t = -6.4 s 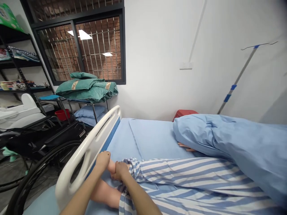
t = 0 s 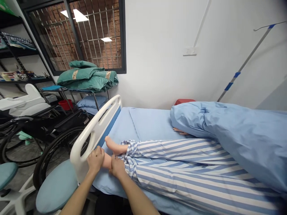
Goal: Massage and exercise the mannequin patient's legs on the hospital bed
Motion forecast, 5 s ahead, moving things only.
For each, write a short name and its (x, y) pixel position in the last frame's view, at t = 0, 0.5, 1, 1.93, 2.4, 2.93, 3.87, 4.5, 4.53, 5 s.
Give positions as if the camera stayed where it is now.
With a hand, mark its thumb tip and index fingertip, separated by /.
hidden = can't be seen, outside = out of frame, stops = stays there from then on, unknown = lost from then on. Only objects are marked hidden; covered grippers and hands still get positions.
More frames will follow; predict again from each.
right hand: (111, 173)/(113, 159) (111, 173)/(112, 159) (111, 171)/(112, 159) (111, 173)/(113, 160) (111, 172)/(113, 160) (110, 175)/(112, 162) (113, 154)/(117, 146) stops

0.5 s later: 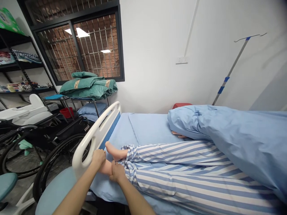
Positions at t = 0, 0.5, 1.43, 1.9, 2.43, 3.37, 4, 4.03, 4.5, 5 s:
right hand: (112, 178)/(113, 164) (112, 177)/(113, 165) (112, 178)/(114, 165) (112, 177)/(114, 165) (111, 180)/(113, 167) (114, 160)/(117, 151) (115, 159)/(118, 151) stops

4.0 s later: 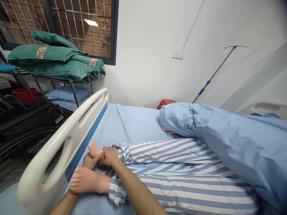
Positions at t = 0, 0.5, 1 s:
left hand: (94, 172)/(93, 175) (92, 169)/(88, 171) (98, 176)/(96, 176)

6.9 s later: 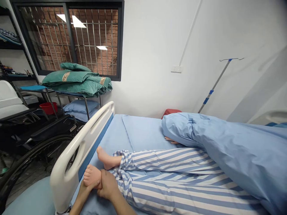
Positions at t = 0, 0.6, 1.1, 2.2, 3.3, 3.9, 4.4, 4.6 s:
right hand: (102, 190)/(101, 177) (102, 190)/(101, 178) (102, 191)/(101, 178) (98, 188)/(100, 174) (123, 167)/(121, 161) (112, 169)/(108, 158) (129, 178)/(123, 172) (143, 177)/(138, 176)

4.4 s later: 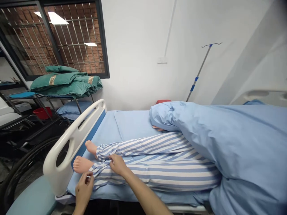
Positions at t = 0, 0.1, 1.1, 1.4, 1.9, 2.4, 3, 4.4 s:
left hand: (93, 176)/(92, 174) (104, 169)/(103, 168) (111, 160)/(111, 163) (112, 160)/(111, 163) (111, 160)/(110, 163) (112, 152)/(114, 145) (110, 155)/(111, 147) (110, 148)/(111, 147)
right hand: (112, 162)/(108, 159) (123, 160)/(119, 160) (139, 163)/(136, 164) (137, 163)/(135, 164) (137, 162)/(135, 164) (137, 162)/(134, 164) (136, 162)/(134, 164) (109, 139)/(110, 144)

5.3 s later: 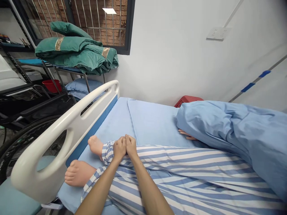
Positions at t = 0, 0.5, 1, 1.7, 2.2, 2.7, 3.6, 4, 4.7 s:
left hand: (125, 138)/(127, 143) (124, 138)/(127, 144) (128, 137)/(128, 144) (130, 138)/(132, 144) (134, 137)/(136, 142) (141, 135)/(141, 141) (150, 135)/(151, 142) (154, 136)/(155, 143) (160, 135)/(161, 142)
right hand: (126, 135)/(127, 142) (127, 137)/(125, 144) (130, 136)/(128, 143) (134, 136)/(132, 144) (139, 134)/(137, 142) (145, 136)/(142, 143) (155, 136)/(152, 143) (159, 134)/(156, 142) (165, 136)/(160, 143)

